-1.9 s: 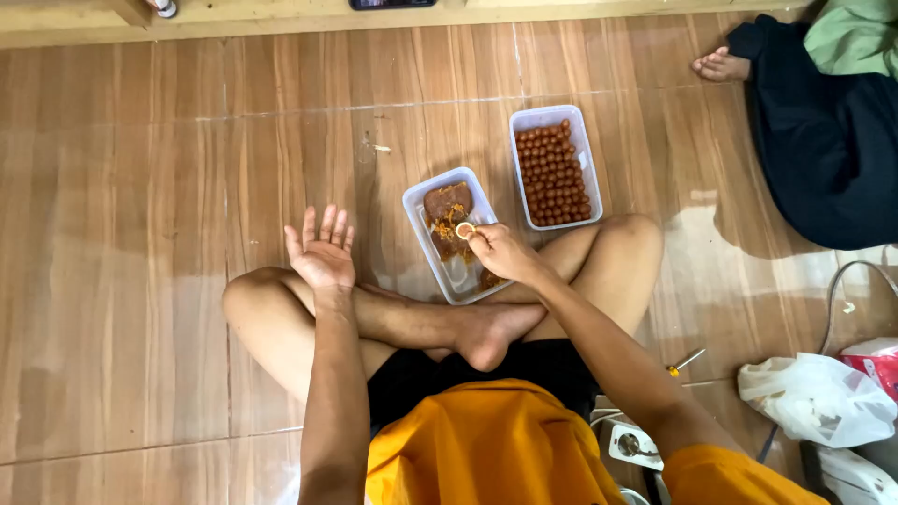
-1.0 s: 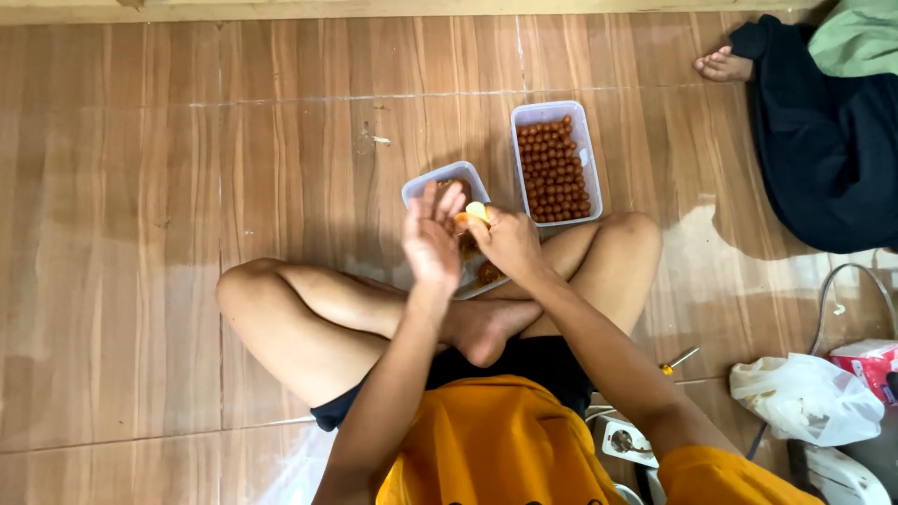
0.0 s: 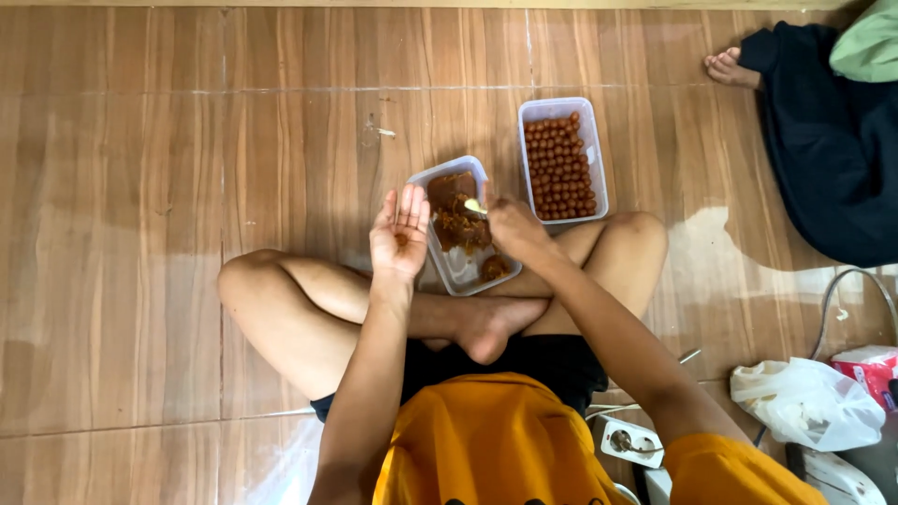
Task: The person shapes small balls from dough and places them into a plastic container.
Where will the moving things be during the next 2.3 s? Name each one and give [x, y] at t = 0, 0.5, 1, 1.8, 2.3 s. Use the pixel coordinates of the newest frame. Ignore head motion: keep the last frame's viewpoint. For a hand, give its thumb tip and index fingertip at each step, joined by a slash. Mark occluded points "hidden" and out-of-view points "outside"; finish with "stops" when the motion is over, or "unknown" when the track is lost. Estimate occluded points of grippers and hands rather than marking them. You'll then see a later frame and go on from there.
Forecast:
small pale yellow measuring spoon: [480, 209] [479, 216] [511, 214] stops
small brown dough ball: [401, 240] [406, 240] [431, 230] hidden hidden
left hand: [388, 199]/[392, 192] [373, 202]/[383, 177] [398, 187]/[398, 157] [425, 206]/[423, 165] [489, 227]/[452, 190]
right hand: [499, 219]/[490, 182] [490, 225]/[471, 205] [472, 244]/[435, 208] [470, 227]/[483, 161] [531, 227]/[475, 186]

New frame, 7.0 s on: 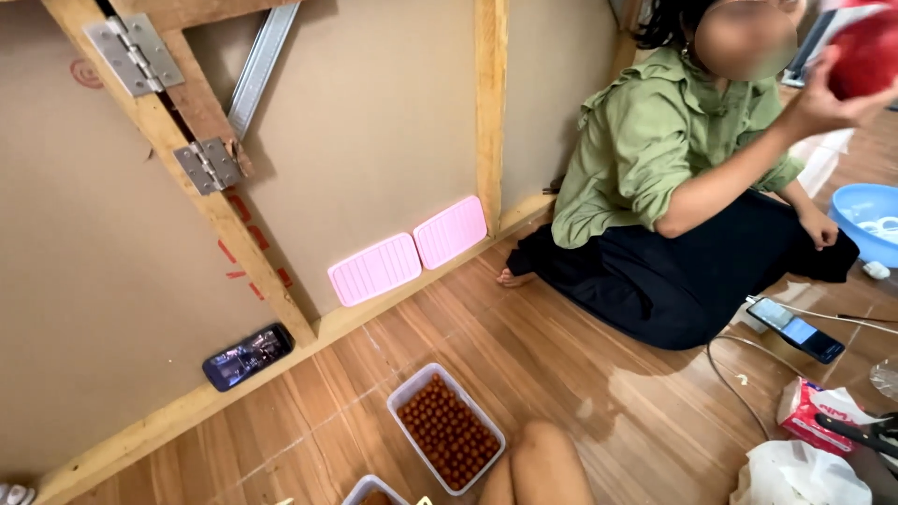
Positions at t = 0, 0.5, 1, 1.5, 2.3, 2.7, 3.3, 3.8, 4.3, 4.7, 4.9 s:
small pale yellow measuring spoon: [422, 502] [422, 502] [422, 502] [422, 502] [422, 502] [422, 502] [422, 502] [422, 502] outside outside outside

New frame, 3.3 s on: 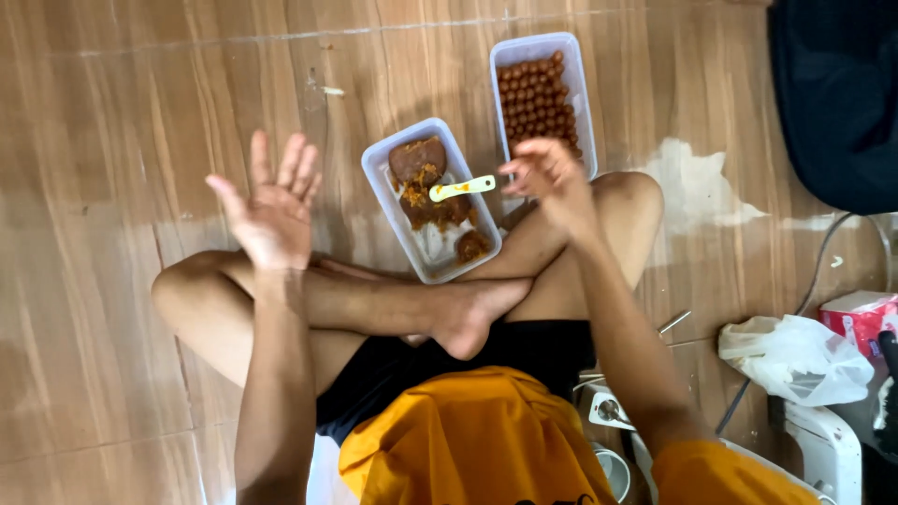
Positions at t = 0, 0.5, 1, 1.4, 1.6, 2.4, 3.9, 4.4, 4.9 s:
small pale yellow measuring spoon: [463, 188] [463, 188] [450, 185] [435, 205] [423, 210] [419, 223] [465, 198] [470, 208] [476, 209]
left hand: [217, 182]/[265, 131] [213, 199]/[252, 167] [219, 190]/[260, 159] [219, 191]/[259, 161] [218, 193]/[258, 162] [225, 188]/[264, 164] [244, 187]/[281, 164] stops
right hand: [517, 172]/[517, 152] [558, 148]/[533, 122] [464, 198]/[445, 176] [453, 218]/[435, 200] [436, 234]/[418, 212] [426, 243]/[431, 246] [460, 208]/[468, 233] [446, 226]/[451, 229] [450, 226]/[464, 233]

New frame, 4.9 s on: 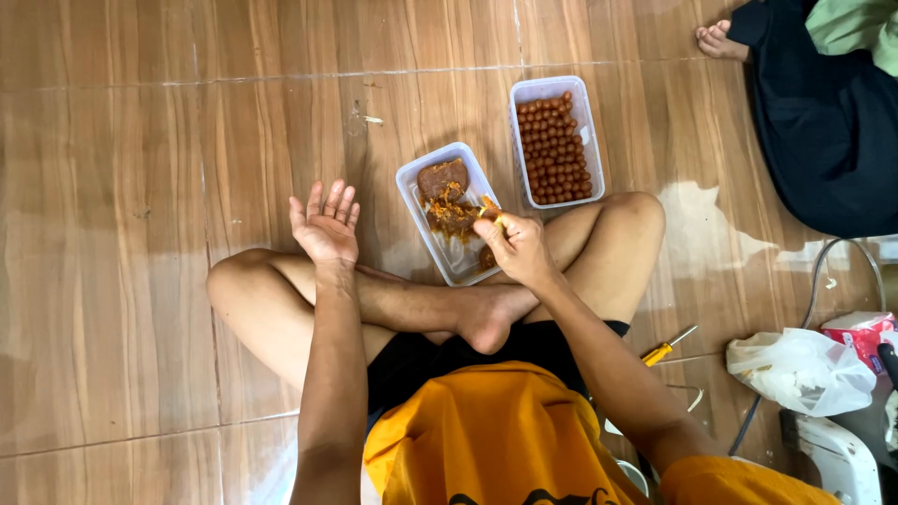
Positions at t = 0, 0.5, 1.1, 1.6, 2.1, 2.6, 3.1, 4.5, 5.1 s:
small pale yellow measuring spoon: [495, 219] [493, 219] [500, 227] [490, 206] [479, 191] [482, 190] [477, 195] [487, 202] [491, 173]
small brown dough ball: [490, 213] [484, 215] [493, 223] [480, 196] [471, 183] [473, 180] [471, 175] hidden [424, 211]
left hand: [289, 198]/[321, 182] [290, 198]/[322, 181] [292, 198]/[323, 182] [292, 198]/[322, 180] [289, 198]/[321, 181] [289, 197]/[319, 181] [287, 197]/[318, 180] [425, 171]/[436, 148] [385, 172]/[412, 154]
right hand: [477, 225]/[488, 235] [477, 227]/[487, 240] [502, 206]/[501, 241] [463, 218]/[480, 226] [454, 194]/[459, 193] [455, 202]/[457, 197] [470, 185]/[460, 196] [473, 206]/[487, 206] [473, 200]/[484, 181]

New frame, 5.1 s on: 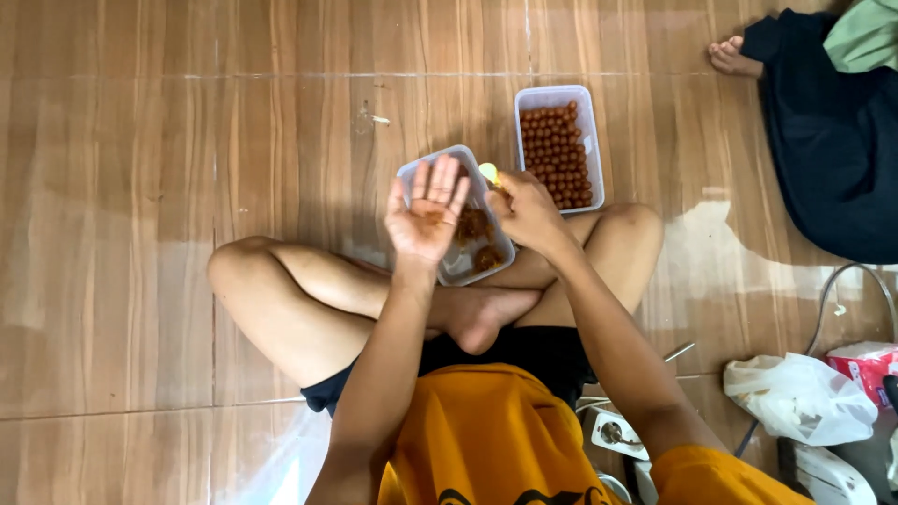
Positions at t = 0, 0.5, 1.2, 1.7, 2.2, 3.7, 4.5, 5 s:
small pale yellow measuring spoon: [495, 182] [471, 206] [496, 212] stops
small brown dough ball: [431, 217] [403, 232] hidden hidden hidden hidden hidden hidden
left hand: [395, 179]/[421, 162] [360, 196]/[384, 171] [546, 217]/[495, 177] [539, 282]/[538, 214] [553, 304]/[553, 218] [576, 313]/[598, 249] [554, 315]/[573, 227] [549, 293]/[559, 216]
right hand: [477, 207]/[489, 190] [474, 219]/[470, 197] [539, 199]/[490, 179] [555, 202]/[471, 193] [585, 184]/[490, 163] [581, 270]/[493, 176] [541, 197]/[451, 192] [555, 195]/[454, 194]

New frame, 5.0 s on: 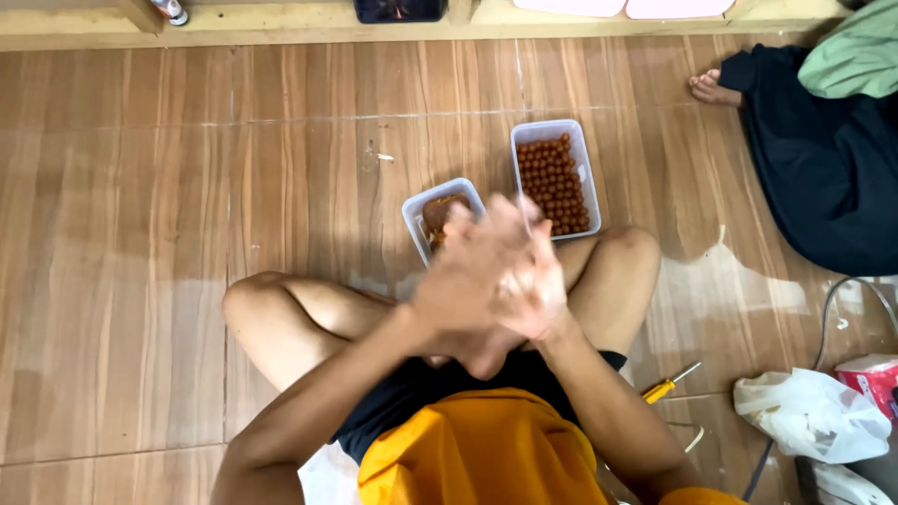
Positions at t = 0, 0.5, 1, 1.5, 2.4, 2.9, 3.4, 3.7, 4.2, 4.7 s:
left hand: [543, 321]/[549, 246] [530, 288]/[527, 223] [563, 374]/[582, 292] [548, 366]/[570, 289] [532, 312]/[543, 241] [498, 277]/[476, 243] [527, 321]/[532, 246] [529, 298]/[488, 272] [549, 299]/[513, 236] [316, 200]/[328, 168]
right hand: [544, 225]/[448, 227] [538, 257]/[456, 244] [536, 281]/[455, 246] [529, 261]/[455, 251] [533, 254]/[479, 240] [546, 279]/[474, 251] [542, 253]/[451, 256] [573, 309]/[526, 254] [523, 245]/[443, 253] [542, 226]/[521, 214]

